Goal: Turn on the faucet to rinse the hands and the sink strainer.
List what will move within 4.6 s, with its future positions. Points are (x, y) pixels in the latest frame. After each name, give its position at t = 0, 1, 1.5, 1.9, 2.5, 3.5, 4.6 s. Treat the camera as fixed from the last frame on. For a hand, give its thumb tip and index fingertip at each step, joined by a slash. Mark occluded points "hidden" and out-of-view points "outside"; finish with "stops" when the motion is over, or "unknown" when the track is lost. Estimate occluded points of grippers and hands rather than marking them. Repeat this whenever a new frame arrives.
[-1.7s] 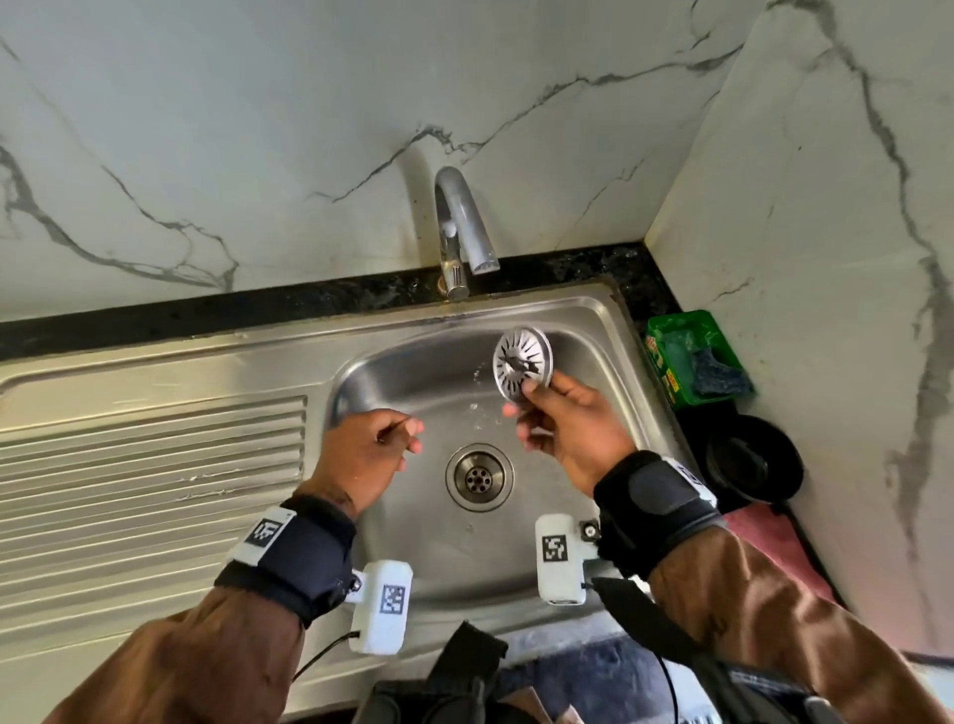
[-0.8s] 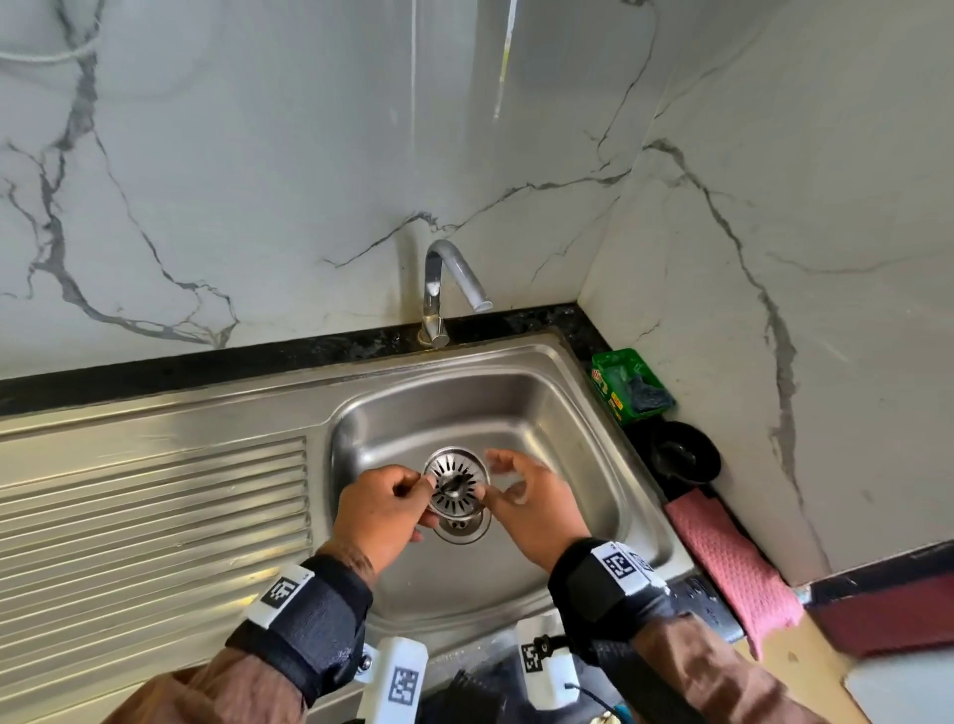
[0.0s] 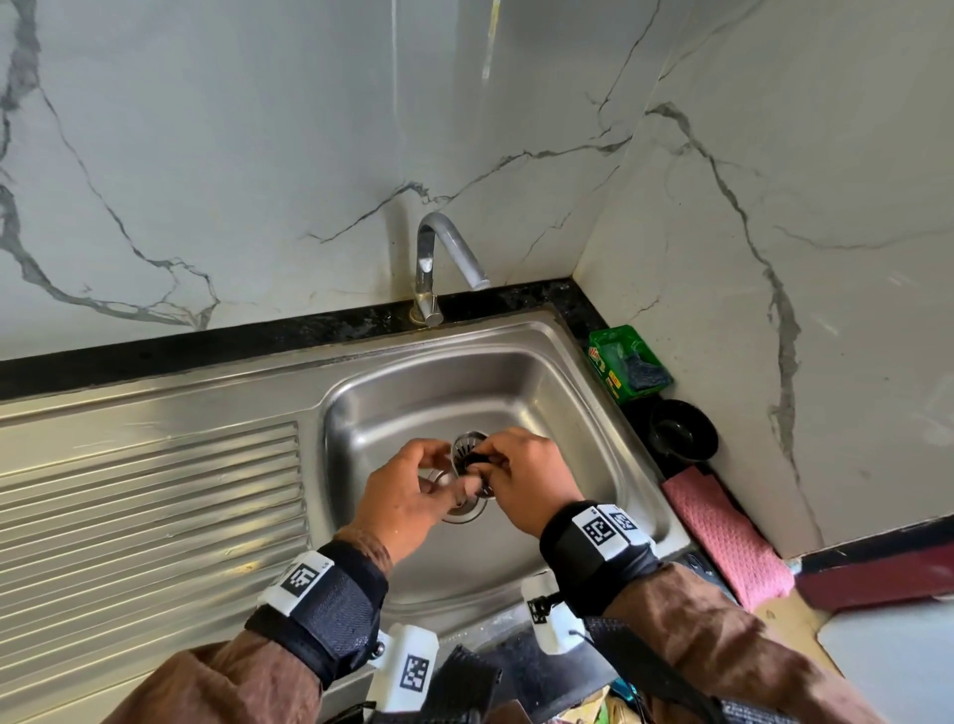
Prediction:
round metal sink strainer: (471, 461) (451, 471) (452, 492) (452, 497) (504, 363) (453, 488) (449, 494)
left hand: (478, 485)/(455, 452) (482, 514)/(459, 428) (468, 543)/(471, 457) (481, 545)/(468, 462) (448, 496)/(428, 434) (425, 450)/(422, 426) (426, 458)/(427, 436)
right hand: (479, 468)/(473, 459) (470, 473)/(454, 439) (470, 494)/(456, 479) (467, 494)/(460, 494) (510, 373)/(504, 377) (453, 491)/(468, 481) (444, 499)/(460, 481)

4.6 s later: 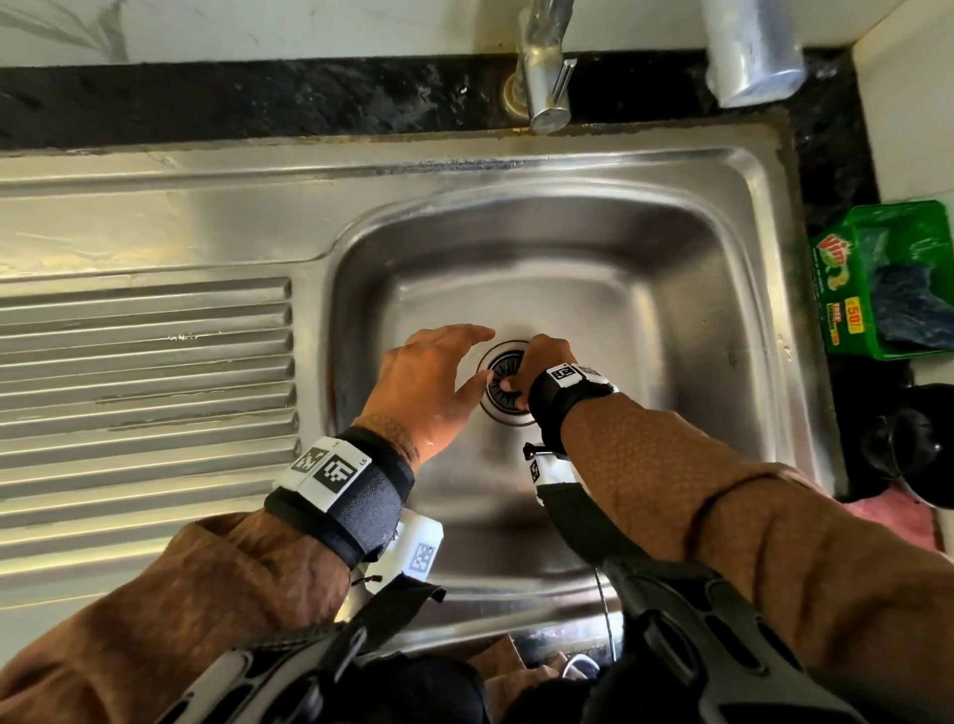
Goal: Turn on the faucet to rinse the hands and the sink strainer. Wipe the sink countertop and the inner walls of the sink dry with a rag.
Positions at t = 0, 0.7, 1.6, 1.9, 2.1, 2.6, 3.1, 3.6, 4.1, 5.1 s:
pink rag: (899, 517) (899, 517) (791, 477) (821, 494) (820, 582) (785, 540) (742, 527) (734, 510) (658, 475) (339, 296)
left hand: (484, 371)/(491, 333) (582, 446)/(600, 396) (891, 662)/(937, 642) (925, 693)/outside outside outside (924, 653)/(927, 643) (870, 635)/(868, 632) (775, 540)/(736, 532) (319, 349)/(272, 230)
right hand: (498, 388)/(525, 366) (702, 453)/(687, 454) (879, 622)/(879, 616) outside/(937, 662) outside outside outside outside (939, 657)/(931, 618) (377, 363)/(359, 337)

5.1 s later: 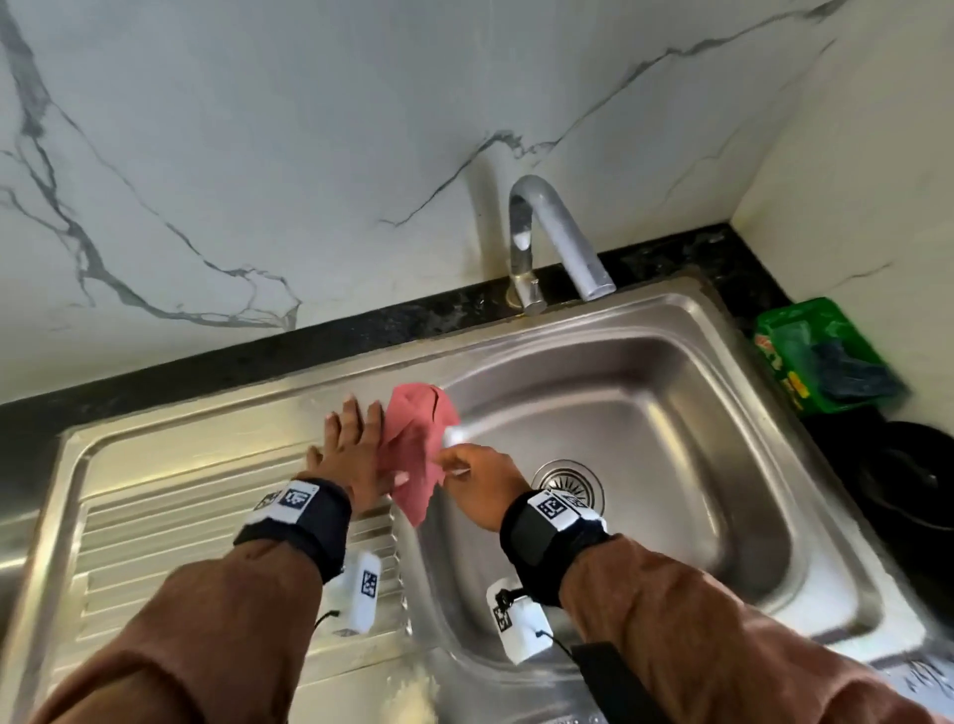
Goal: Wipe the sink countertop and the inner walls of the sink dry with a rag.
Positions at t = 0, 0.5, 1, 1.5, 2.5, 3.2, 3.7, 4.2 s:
pink rag: (416, 443) (420, 418) (458, 377) (422, 448) (410, 586) (443, 571) (454, 477) (460, 513)
left hand: (406, 479)/(373, 403) (419, 531)/(371, 402) (415, 543)/(374, 402) (426, 502)/(376, 404) (434, 492)/(377, 403) (432, 484)/(376, 401) (424, 536)/(375, 400) (424, 532)/(374, 397)
right hand: (448, 480)/(434, 464) (403, 468)/(390, 434) (443, 423)/(448, 372) (418, 493)/(394, 489) (414, 677)/(417, 703) (441, 561)/(420, 566) (458, 433)/(456, 427) (441, 479)/(439, 469)

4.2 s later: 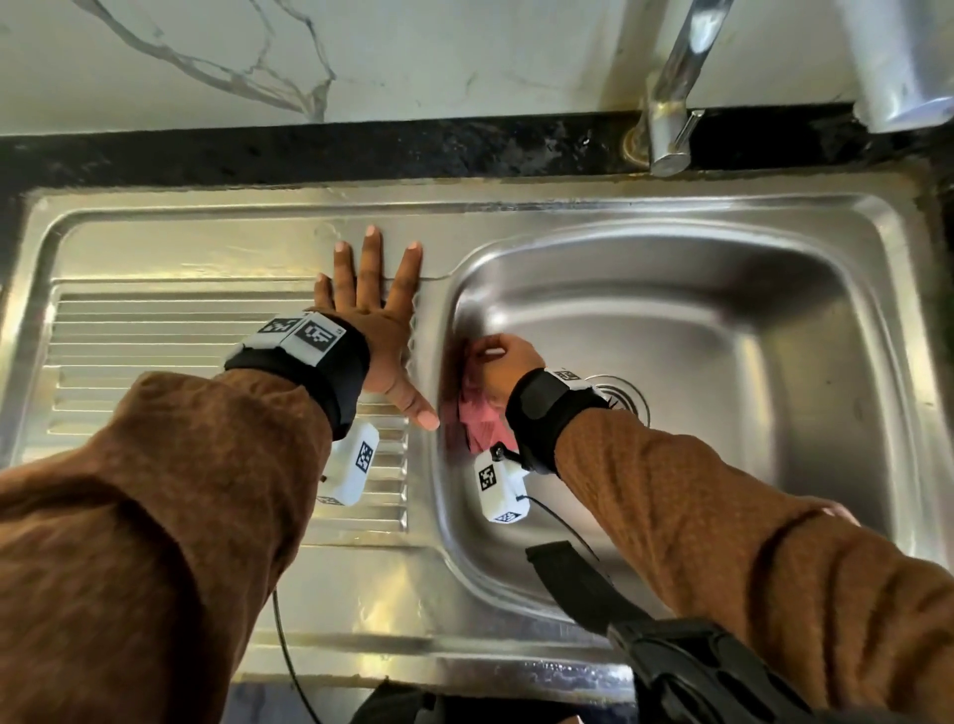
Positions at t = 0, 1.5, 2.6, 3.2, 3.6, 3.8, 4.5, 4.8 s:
pink rag: (483, 406) (436, 553) (464, 657) (599, 671) (412, 593) (447, 600) (683, 663) (836, 673)
left hand: (442, 425)/(411, 243) (413, 460)/(424, 320) (413, 571)/(427, 419) (415, 599)/(428, 416) (417, 502)/(436, 412) (398, 509)/(433, 410) (587, 593)/(596, 514) outside/(783, 632)
right hand: (470, 363)/(471, 352) (448, 549)/(418, 561) (477, 648)/(442, 662) (626, 709)/outside (430, 611)/(409, 626) (461, 639)/(435, 645) (733, 694)/(691, 708) (882, 713)/outside

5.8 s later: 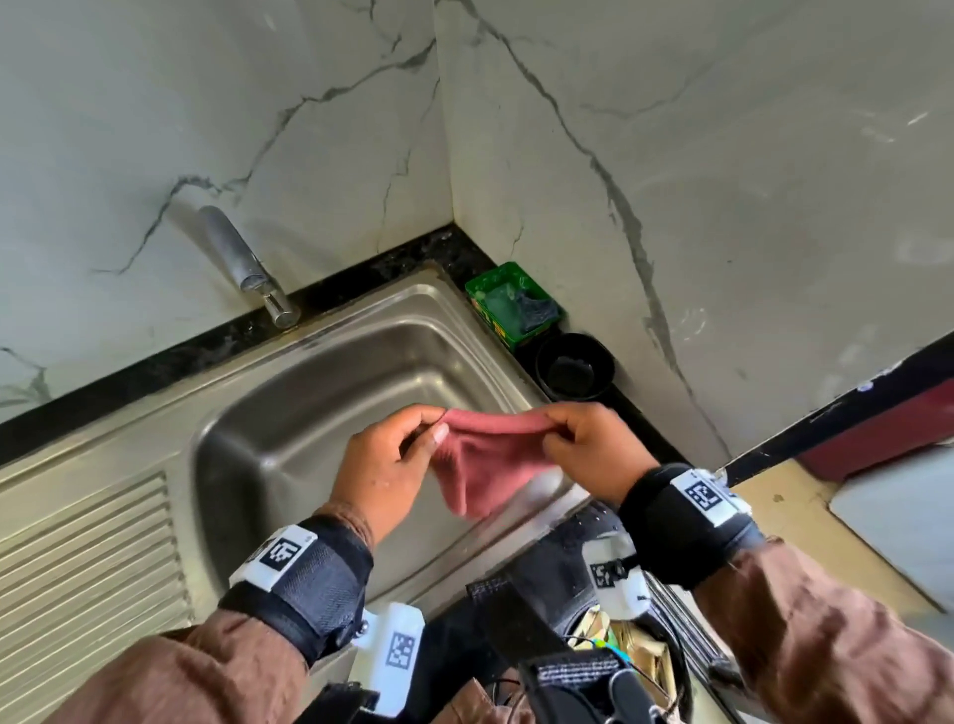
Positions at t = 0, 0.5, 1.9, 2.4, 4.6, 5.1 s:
pink rag: (487, 457) (526, 500) (540, 518) (540, 458) (525, 448) (503, 496)
left hand: (444, 429)/(450, 421) (435, 550)/(450, 522) (520, 507)/(502, 489) (515, 440)/(503, 448) (518, 439)/(510, 444) (503, 474)/(514, 461)
right hand: (547, 451)/(519, 440) (557, 537)/(541, 530) (605, 574)/(605, 578) (645, 588)/(646, 591) (618, 565)/(620, 571) (507, 508)/(501, 454)

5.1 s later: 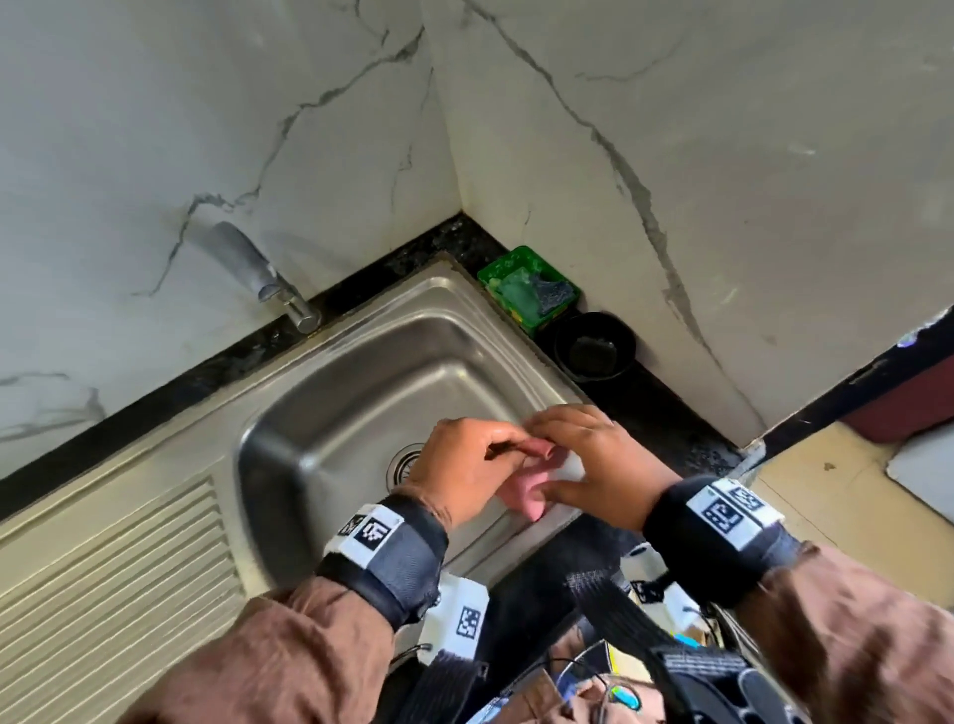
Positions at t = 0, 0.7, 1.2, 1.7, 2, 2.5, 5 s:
pink rag: (529, 481) (437, 566) (332, 411) (315, 477) (329, 466) (458, 386) (378, 590)
left hand: (528, 459)/(539, 445) (233, 620)/(211, 495) (248, 609)/(199, 487) (245, 595)/(208, 479) (237, 579)/(210, 472) (248, 603)/(212, 469) (284, 644)/(241, 499)
right hand: (534, 493)/(525, 440) (460, 556)/(450, 549) (336, 408)/(347, 387) (322, 516)/(310, 497) (329, 515)/(338, 483) (428, 426)/(456, 386) (362, 593)/(362, 590)

